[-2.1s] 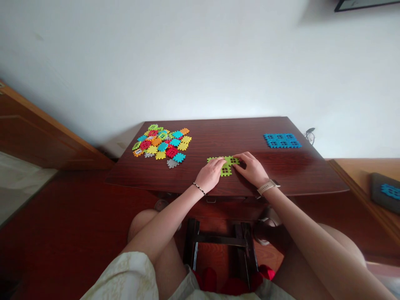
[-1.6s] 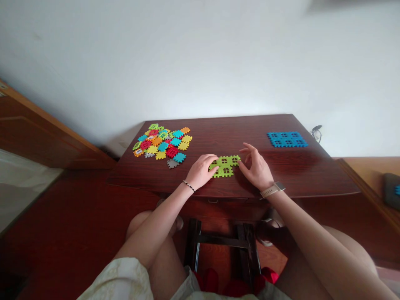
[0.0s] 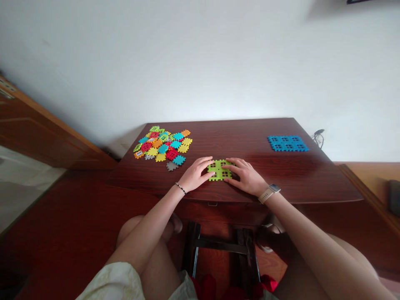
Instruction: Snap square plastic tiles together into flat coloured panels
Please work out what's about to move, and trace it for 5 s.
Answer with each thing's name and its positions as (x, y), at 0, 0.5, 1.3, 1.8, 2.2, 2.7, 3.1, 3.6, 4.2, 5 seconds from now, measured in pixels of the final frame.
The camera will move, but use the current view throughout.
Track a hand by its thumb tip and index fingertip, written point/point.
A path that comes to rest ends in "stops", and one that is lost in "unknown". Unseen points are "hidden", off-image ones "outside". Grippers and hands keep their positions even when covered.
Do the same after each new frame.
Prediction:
green window tile: (164, 137) hidden hidden (169, 140) (180, 140) (215, 163) (216, 161) (216, 163) (221, 167) (224, 168)
left hand: (213, 172)/(216, 162) (177, 141)/(175, 136) unknown
right hand: (225, 179)/(222, 168) (225, 179)/(222, 168) (225, 179)/(221, 168) (225, 179)/(221, 167) (224, 179)/(221, 167) (224, 178)/(221, 167) (225, 179)/(220, 167) (226, 175)/(224, 157) (226, 176)/(224, 163) (228, 176)/(225, 163)

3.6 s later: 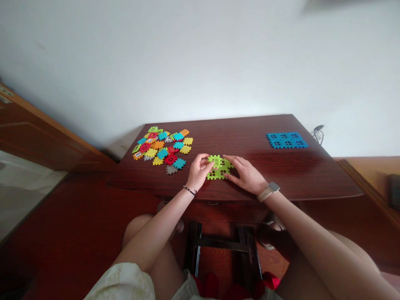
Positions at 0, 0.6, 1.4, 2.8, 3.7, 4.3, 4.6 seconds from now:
green window tile: (214, 162) (220, 166) (223, 167) (227, 167) (239, 172) stops
left hand: (215, 163)/(210, 159) (220, 167)/(215, 163) (224, 176)/(221, 162) (222, 174)/(220, 159) (226, 178)/(229, 172) stops
right hand: (225, 174)/(222, 156) (225, 175)/(222, 162) (227, 175)/(224, 162) (233, 174)/(231, 161) (241, 177)/(239, 168) (240, 178)/(237, 173) (239, 178)/(236, 173)

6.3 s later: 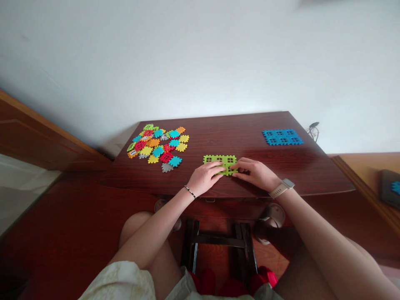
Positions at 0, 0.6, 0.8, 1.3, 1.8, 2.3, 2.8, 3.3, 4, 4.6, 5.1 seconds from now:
right hand: (233, 174)/(231, 171) (235, 175)/(230, 171) (235, 175)/(230, 171) (236, 174)/(230, 171) (235, 174)/(229, 171) (235, 174)/(229, 172) (236, 174)/(229, 171) (237, 175)/(227, 171) (237, 174)/(228, 172) (236, 176)/(227, 168) (236, 175)/(225, 165)

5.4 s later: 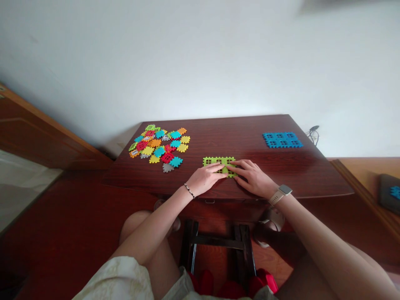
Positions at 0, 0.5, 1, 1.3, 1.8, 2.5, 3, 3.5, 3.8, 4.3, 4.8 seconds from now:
left hand: (221, 177)/(228, 176) (221, 177)/(228, 175) (220, 178)/(230, 178) (220, 178)/(225, 162) (211, 180)/(214, 158) (213, 178)/(217, 164) (212, 178)/(217, 168) (212, 177)/(222, 168) (213, 178)/(219, 165) (215, 180)/(216, 159) (214, 179)/(216, 154)
right hand: (235, 178)/(225, 166) (233, 178)/(225, 166) (233, 177)/(225, 167) (235, 177)/(230, 160) (236, 177)/(232, 155) (234, 176)/(228, 164) (234, 176)/(227, 168) (233, 177)/(225, 167) (233, 178)/(225, 166) (232, 178)/(229, 159) (234, 177)/(231, 154)

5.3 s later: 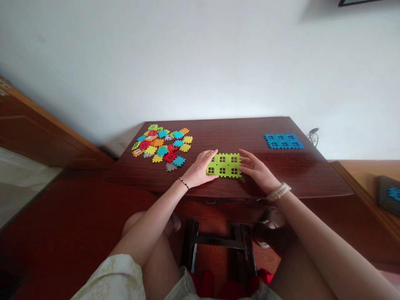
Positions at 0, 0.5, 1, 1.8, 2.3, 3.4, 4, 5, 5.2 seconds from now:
green window-tile panel: (223, 165) (229, 160) (229, 158) (261, 142) (281, 138) stops
green window tile: (234, 171) (241, 167) (241, 164) (275, 146) (295, 141) stops
left hand: (217, 176)/(219, 151) (216, 162)/(213, 150) (217, 156)/(214, 155) (245, 146)/(247, 142) (268, 141)/(269, 137) (268, 148)/(267, 141) (266, 146)/(267, 143) (268, 147)/(270, 145) (261, 162)/(265, 161)
right hand: (237, 167)/(237, 150) (241, 161)/(241, 149) (244, 159)/(246, 146) (278, 143)/(279, 138) (297, 144)/(299, 135) (294, 147)/(295, 140) (292, 148)/(297, 141) (295, 142)/(298, 136) (277, 143)/(277, 140)

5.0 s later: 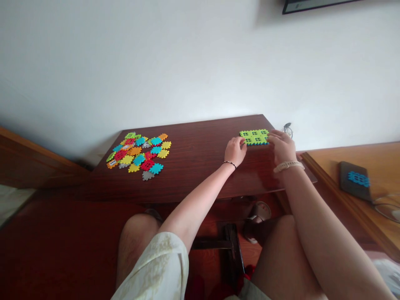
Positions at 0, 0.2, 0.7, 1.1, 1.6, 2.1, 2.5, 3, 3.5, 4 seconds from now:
left hand: (244, 146)/(246, 143) (238, 161)/(241, 159) (200, 171)/(201, 165) (203, 172)/(202, 165) (202, 173)/(200, 165) (202, 173)/(201, 166) (196, 172)/(195, 163) (167, 167)/(163, 159) (163, 170)/(160, 161) (167, 168)/(166, 160)
right hand: (268, 138)/(270, 132) (250, 141)/(251, 138) (210, 168)/(206, 160) stops

